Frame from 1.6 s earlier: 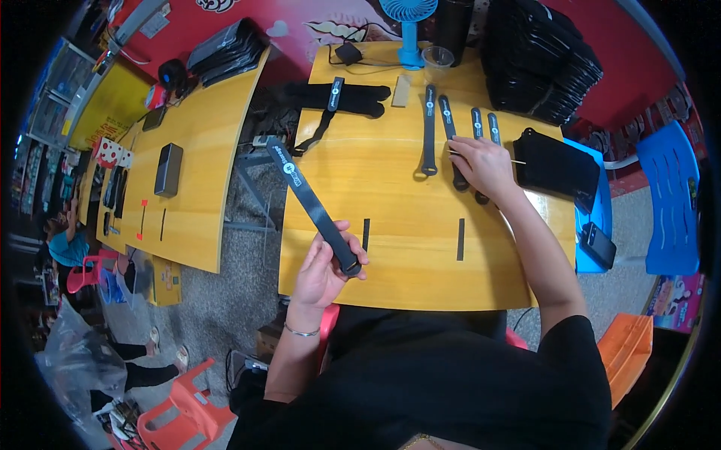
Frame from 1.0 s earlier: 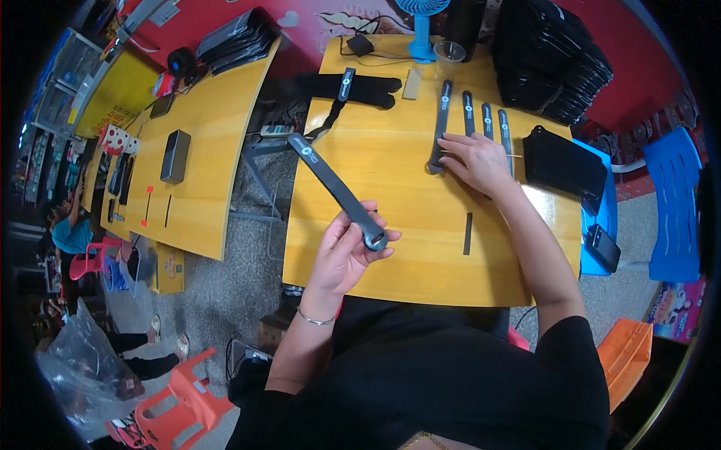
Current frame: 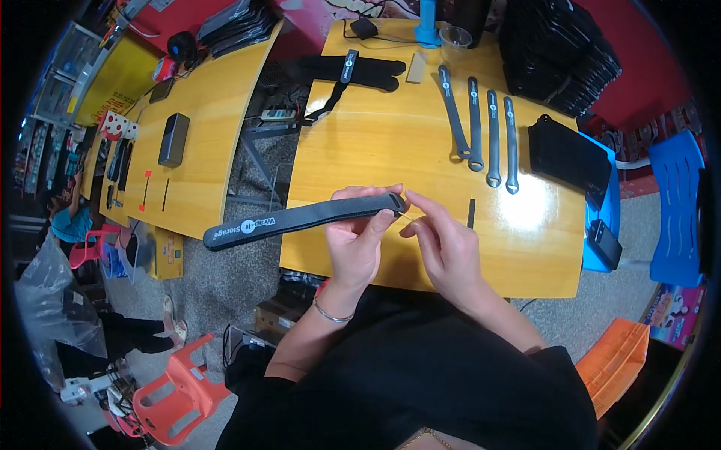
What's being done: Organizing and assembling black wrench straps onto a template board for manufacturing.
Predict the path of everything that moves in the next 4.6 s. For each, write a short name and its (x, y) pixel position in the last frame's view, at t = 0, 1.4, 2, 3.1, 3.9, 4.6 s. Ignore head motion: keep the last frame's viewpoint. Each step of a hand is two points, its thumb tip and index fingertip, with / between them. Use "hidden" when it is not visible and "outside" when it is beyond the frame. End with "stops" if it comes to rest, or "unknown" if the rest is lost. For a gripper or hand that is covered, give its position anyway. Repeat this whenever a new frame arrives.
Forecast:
bunch of black straps: (306, 217) (316, 258) (297, 170) (329, 173) (409, 218) (276, 203)
black logo strap: hidden hidden hidden hidden (441, 217) (426, 126)
left hand: (393, 209)/(375, 187) (381, 205)/(367, 192) (387, 200)/(362, 163) (396, 234)/(388, 225) (395, 275)/(396, 274) (286, 226)/(310, 213)
right hand: (423, 222)/(414, 191) (404, 210)/(393, 189) (400, 202)/(393, 188) (406, 217)/(407, 212) (467, 191)/(456, 186) (459, 141)/(445, 133)

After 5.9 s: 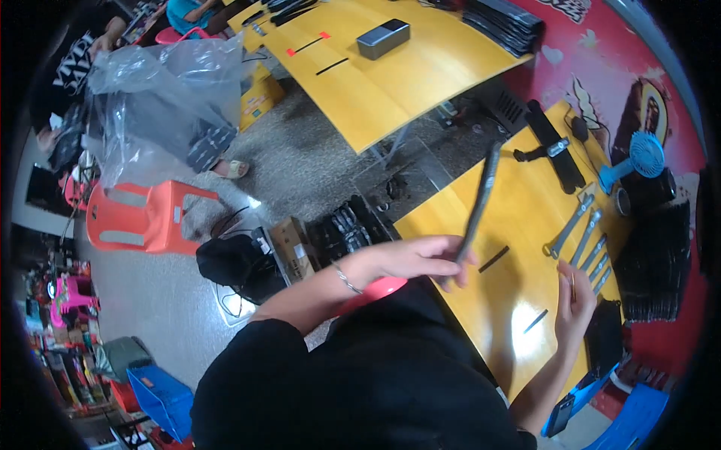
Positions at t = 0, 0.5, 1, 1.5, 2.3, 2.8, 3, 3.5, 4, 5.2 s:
bunch of black straps: (480, 202) (473, 194) (463, 184) (450, 170) (493, 206) (476, 216) (479, 215) (490, 191) (510, 189) (490, 199)
left hand: (457, 268)/(476, 259) (315, 254)/(307, 258) (333, 265)/(321, 267) (433, 247)/(462, 232) (524, 270)/(533, 237) (524, 274)/(535, 240) (525, 273)/(534, 237) (522, 265)/(524, 234) (519, 269)/(523, 263) (523, 273)/(531, 255)
right hand: (567, 275)/(567, 262) (553, 301)/(553, 288) (552, 309)/(552, 296) (552, 312)/(550, 284) (522, 303)/(546, 278) (523, 300)/(541, 277) (525, 298)/(541, 276) (518, 287)/(531, 268) (532, 280)/(537, 267) (524, 283)/(534, 271)

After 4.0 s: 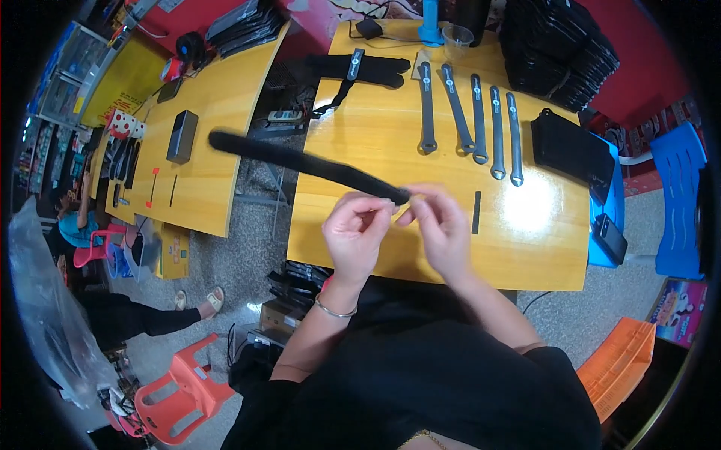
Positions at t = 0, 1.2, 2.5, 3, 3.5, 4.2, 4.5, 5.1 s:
bunch of black straps: (310, 165) (295, 194) (438, 185) (384, 175) (341, 252) (223, 188) (229, 197) (246, 188)
black logo strap: hidden hidden hidden hidden (619, 106) (405, 97) (395, 126) (397, 127)
left hand: (393, 206)/(388, 200) (395, 208)/(383, 189) (428, 258)/(420, 252) (405, 222)/(418, 207) (320, 282)/(325, 290) (236, 216)/(264, 207) (245, 219)/(269, 196) (278, 203)/(285, 176)
right hand: (414, 202)/(406, 188) (406, 214)/(400, 198) (479, 161)/(477, 166) (420, 237)/(418, 238) (639, 128)/(645, 108) (440, 131)/(425, 115) (410, 143)/(399, 137) (388, 167)/(385, 157)

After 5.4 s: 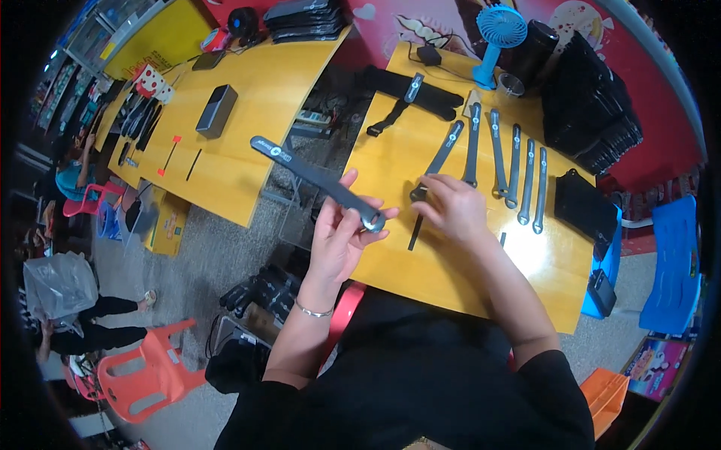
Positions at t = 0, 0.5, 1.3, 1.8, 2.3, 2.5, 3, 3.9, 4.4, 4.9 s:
bunch of black straps: (320, 182) (329, 207) (335, 230) (360, 161) (368, 172) (380, 161) (364, 185) (353, 199) (377, 199) (367, 240)
left hand: (356, 204)/(355, 171) (408, 222)/(399, 194) (419, 221)/(407, 194) (431, 221)/(424, 214) (440, 218)/(439, 205) (436, 218)/(442, 200) (435, 237)/(434, 227) (387, 247)/(396, 235) (366, 235)/(386, 241) (341, 267)/(343, 279)
right hand: (429, 197)/(429, 181) (430, 242)/(431, 211) (435, 234)/(432, 213) (438, 227)/(437, 217) (452, 219)/(449, 211) (457, 218)/(453, 210) (445, 233)/(443, 228) (406, 267)/(412, 258) (398, 267)/(385, 245) (471, 173)/(467, 171)

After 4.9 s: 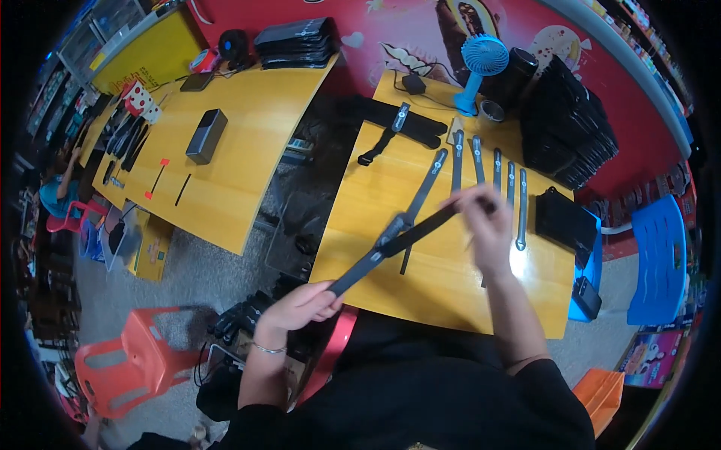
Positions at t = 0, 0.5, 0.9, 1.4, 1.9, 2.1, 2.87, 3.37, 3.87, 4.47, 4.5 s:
bunch of black straps: (363, 265) (256, 214) (268, 213) (282, 218) (328, 243) (343, 252) (372, 259) (372, 234) (374, 248) (409, 179) (410, 177)
black logo strap: (428, 225) (448, 151) (400, 169) (391, 187) stops
left hand: (339, 292)/(341, 304) (259, 249)/(280, 255) (281, 239)/(303, 226) (331, 234)/(330, 212) (406, 247)/(391, 225) (424, 252)/(409, 231) (450, 254)/(439, 231) (451, 249)/(450, 236) (453, 250)/(454, 241) (450, 250)/(445, 243) (448, 249)/(446, 242)
right hand: (462, 199)/(459, 198) (480, 145)/(481, 138) (410, 189)/(401, 174) (396, 220)/(393, 201) (430, 264)/(430, 234) (442, 265)/(446, 235) (458, 264)/(460, 247) (459, 255)/(460, 243) (466, 250)/(462, 239) (461, 256)/(455, 246) (462, 255)/(455, 244)

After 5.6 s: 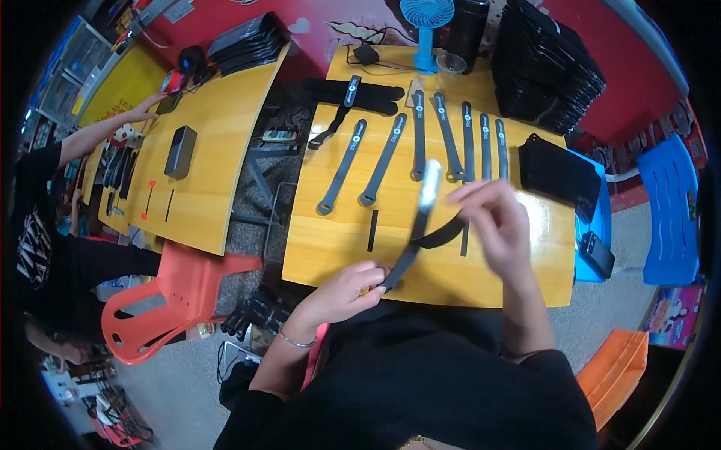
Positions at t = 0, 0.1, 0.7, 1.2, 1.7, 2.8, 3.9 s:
bunch of black straps: (416, 234) (384, 219) (408, 226) (353, 220) (373, 206) (326, 259) (352, 246)
black logo strap: (444, 233) (389, 230) (453, 271) (585, 240) (531, 245) stops
left hand: (385, 288)/(393, 282) (387, 280)/(391, 275) (402, 271)/(410, 273) (356, 243)/(375, 258) (396, 216)/(415, 198) (407, 239)/(397, 223) (404, 228)/(395, 203)
right hand: (463, 208)/(466, 205) (422, 254)/(425, 248) (436, 271)/(433, 258) (593, 254)/(596, 241) (525, 263)/(526, 241) (434, 257)/(427, 233) (433, 241)/(431, 229)

